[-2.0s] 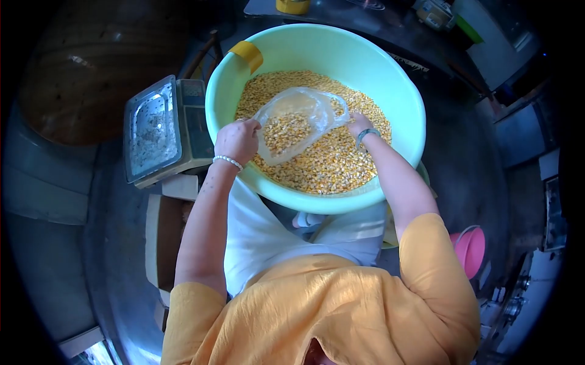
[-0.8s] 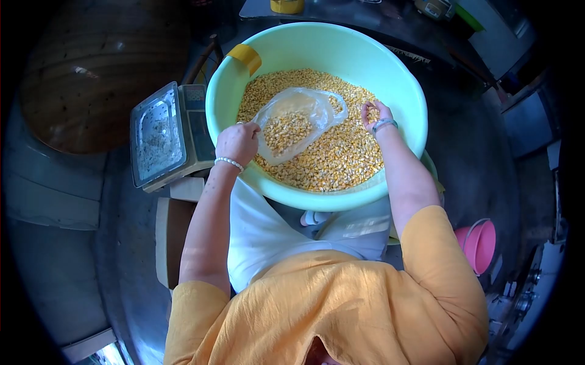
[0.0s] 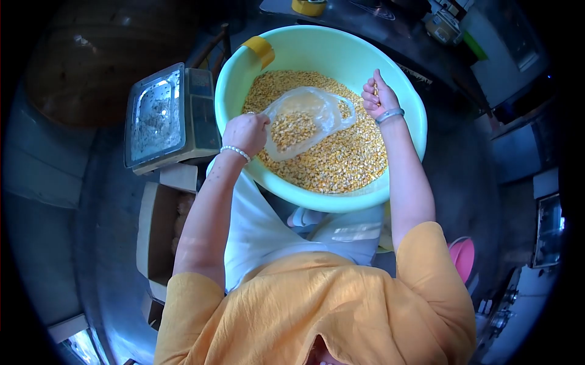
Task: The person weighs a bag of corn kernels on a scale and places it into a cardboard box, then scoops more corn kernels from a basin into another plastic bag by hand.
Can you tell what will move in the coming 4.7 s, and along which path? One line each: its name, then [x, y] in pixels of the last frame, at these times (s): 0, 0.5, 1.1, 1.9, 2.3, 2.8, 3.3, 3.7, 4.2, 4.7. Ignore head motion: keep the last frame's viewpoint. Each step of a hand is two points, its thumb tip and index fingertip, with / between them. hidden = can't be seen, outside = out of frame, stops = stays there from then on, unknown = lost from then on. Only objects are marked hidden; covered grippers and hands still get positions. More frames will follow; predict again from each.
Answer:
right hand: [377, 69]/[373, 83] [285, 105]/[294, 117] [303, 109]/[304, 111] [369, 80]/[363, 76] [328, 133]/[332, 127] [333, 130]/[334, 131] [369, 106]/[362, 108] [374, 105]/[371, 116] [363, 64]/[364, 82] [267, 126]/[274, 128]

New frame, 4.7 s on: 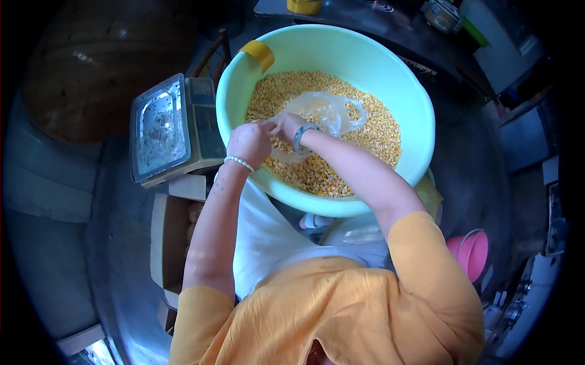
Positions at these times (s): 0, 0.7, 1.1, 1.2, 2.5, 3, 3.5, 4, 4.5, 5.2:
clear plastic bag of corn kernels: [313, 120] [306, 124] [300, 128] [303, 128] [308, 129] [308, 129] [303, 128] [296, 129] [299, 123] [301, 128]
left hand: [263, 136]/[272, 129] [266, 135]/[273, 129] [265, 134]/[270, 130] [265, 134]/[269, 131] [268, 134]/[270, 134] [268, 133]/[269, 134] [265, 133]/[267, 133] [260, 134]/[266, 123] [259, 133]/[267, 118] [261, 133]/[270, 118]
right hand: [272, 132]/[279, 134] [298, 164]/[294, 166] [329, 107]/[321, 106] [346, 92]/[339, 91] [341, 129]/[343, 133] [372, 108]/[367, 110] [374, 101]/[373, 112] [292, 112]/[301, 116] [280, 130]/[282, 129] [335, 100]/[329, 100]

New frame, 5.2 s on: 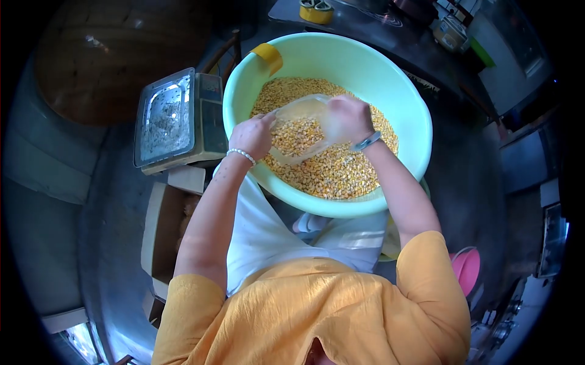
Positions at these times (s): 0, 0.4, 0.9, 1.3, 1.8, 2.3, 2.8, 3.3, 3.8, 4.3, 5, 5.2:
right hand: [337, 105]/[330, 104] [342, 135]/[348, 130] [338, 143]/[342, 140] [339, 140]/[342, 140] [359, 119]/[359, 125] [374, 113]/[369, 122] [360, 77]/[362, 90] [292, 121]/[302, 124] [321, 100]/[312, 101] [343, 136]/[347, 137] [337, 136]/[341, 136] [341, 137]/[345, 138]

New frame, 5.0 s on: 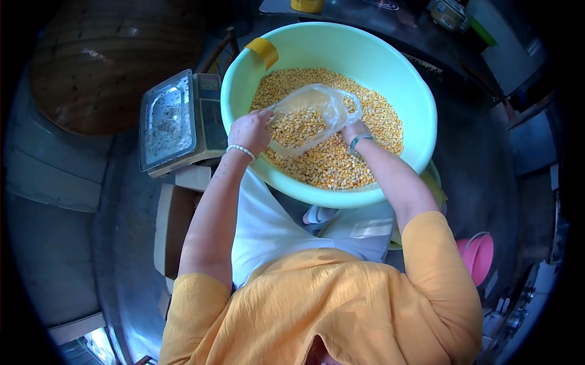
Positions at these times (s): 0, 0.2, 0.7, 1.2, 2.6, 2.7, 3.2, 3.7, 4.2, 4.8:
right hand: [339, 125]/[343, 125] [343, 125]/[348, 126] [362, 78]/[363, 92] [273, 120]/[281, 123] [350, 111]/[352, 109] [342, 118]/[347, 114] [333, 130]/[340, 125] [341, 124]/[343, 127] [345, 127]/[346, 128] [304, 95]/[311, 101]

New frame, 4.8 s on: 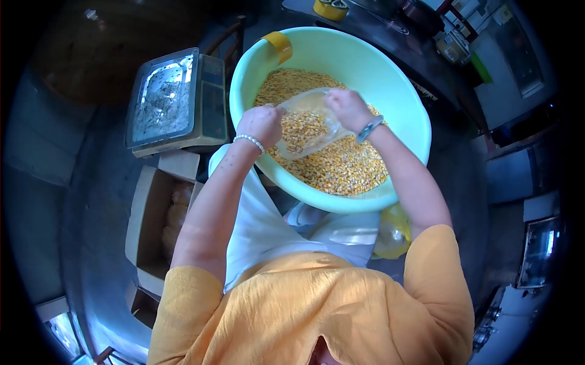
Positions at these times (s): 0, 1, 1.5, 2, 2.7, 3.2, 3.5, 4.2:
right hand: [324, 98]/[327, 105] [324, 133]/[316, 134] [375, 102]/[371, 97] [329, 135]/[331, 131] [343, 133]/[343, 134] [362, 83]/[361, 87] [297, 116]/[302, 117] [350, 88]/[343, 86]

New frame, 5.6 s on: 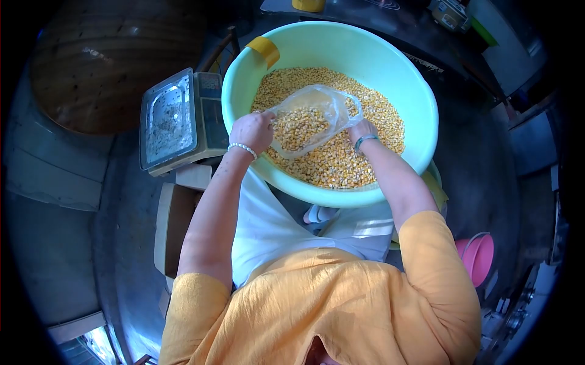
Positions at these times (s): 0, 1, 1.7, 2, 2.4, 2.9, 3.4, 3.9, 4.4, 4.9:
clear plastic bag of corn kernels: [308, 120] [304, 120] [295, 123] [296, 123] [303, 120] [306, 120] [308, 121] [307, 120] [305, 121] [298, 122]
right hand: [347, 124]/[353, 127] [362, 98]/[370, 104] [286, 109]/[296, 111] [294, 104]/[295, 105] [350, 80]/[340, 83] [343, 131]/[345, 125] [343, 136]/[349, 131] [345, 128]/[349, 125] [370, 83]/[374, 93] [283, 108]/[294, 112]

